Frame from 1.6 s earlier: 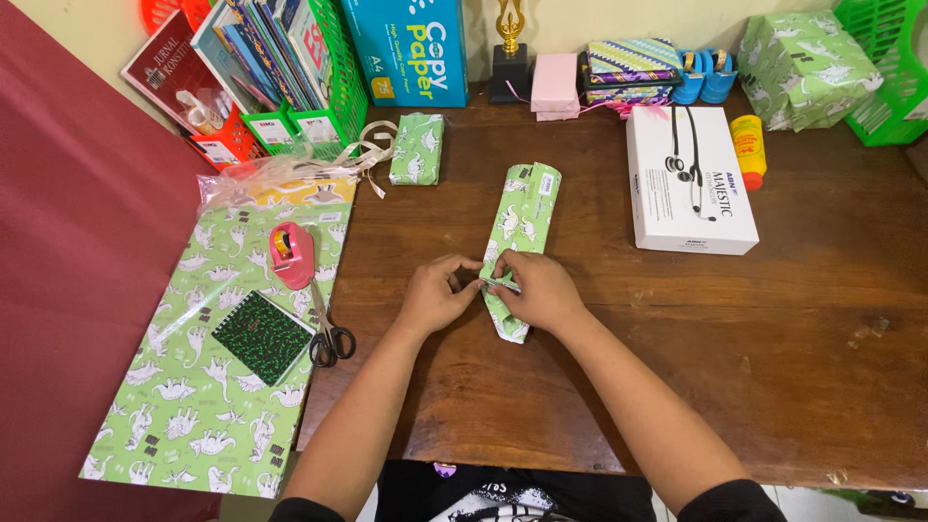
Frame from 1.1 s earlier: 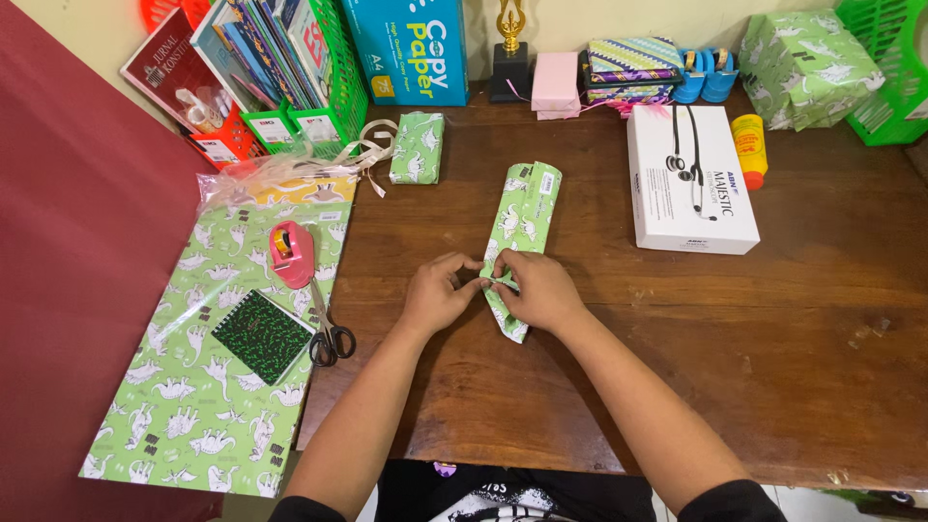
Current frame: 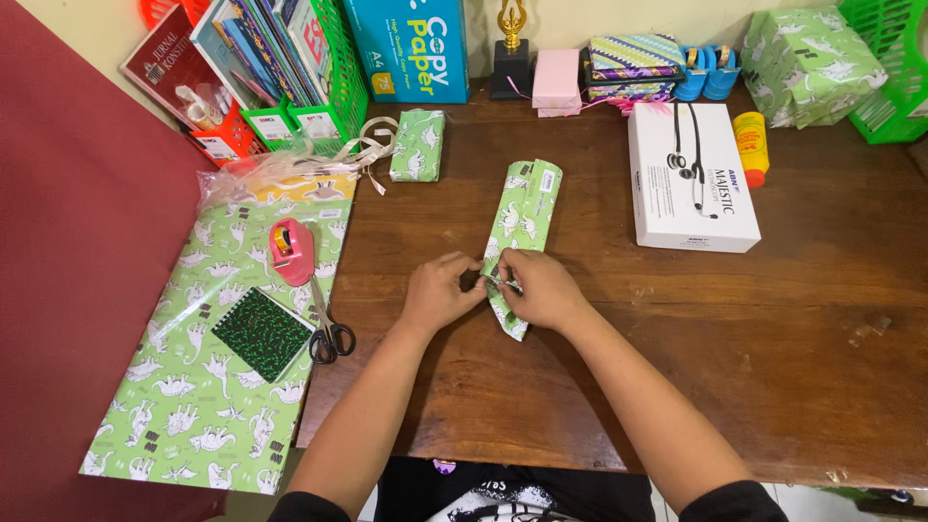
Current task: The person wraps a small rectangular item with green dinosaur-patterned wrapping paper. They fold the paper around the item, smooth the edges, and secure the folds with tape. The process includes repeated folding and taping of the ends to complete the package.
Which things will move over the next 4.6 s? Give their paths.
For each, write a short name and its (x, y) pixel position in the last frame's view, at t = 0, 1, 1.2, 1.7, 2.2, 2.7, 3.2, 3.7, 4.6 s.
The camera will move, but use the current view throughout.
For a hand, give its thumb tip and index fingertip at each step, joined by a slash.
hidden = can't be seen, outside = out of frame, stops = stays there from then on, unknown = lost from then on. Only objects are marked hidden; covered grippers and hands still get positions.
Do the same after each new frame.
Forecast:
left hand: (484, 283)/(475, 268) (480, 281)/(477, 264) (480, 281)/(476, 265) (490, 287)/(476, 266) (497, 289)/(476, 266) (491, 291)/(477, 267) (502, 311)/(477, 266) (501, 301)/(477, 265) (503, 313)/(477, 266)

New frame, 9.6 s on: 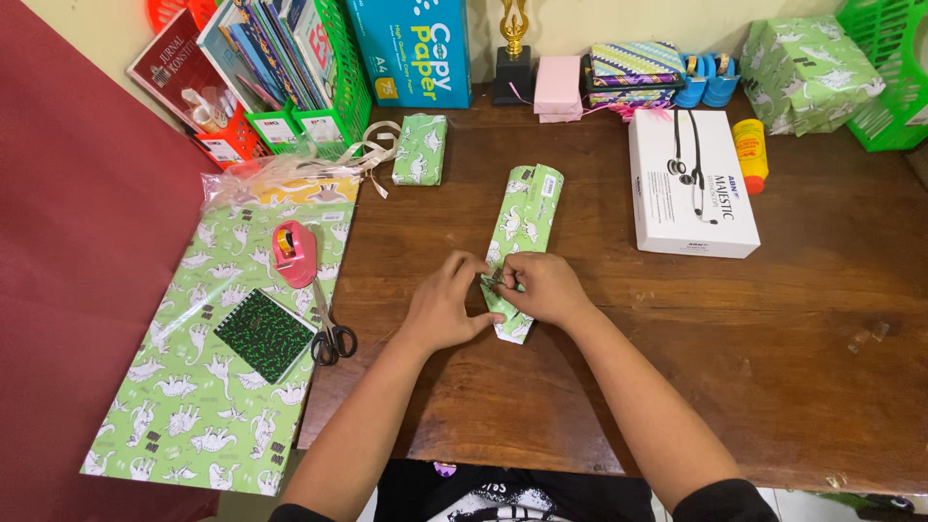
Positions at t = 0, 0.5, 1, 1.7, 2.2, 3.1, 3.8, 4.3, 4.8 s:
left hand: (500, 322)/(483, 270) (533, 333)/(512, 313) (522, 323)/(512, 318) (517, 314)/(508, 308) (530, 323)/(516, 302) (518, 322)/(516, 313) (525, 308)/(526, 300) (520, 304)/(521, 300) (522, 300)/(513, 298)
right hand: (501, 291)/(515, 284) (503, 289)/(517, 281) (552, 298)/(521, 288) (540, 305)/(530, 295) (547, 295)/(528, 293) (550, 296)/(529, 292) (547, 298)/(528, 288) (541, 299)/(530, 284) (534, 300)/(532, 284)

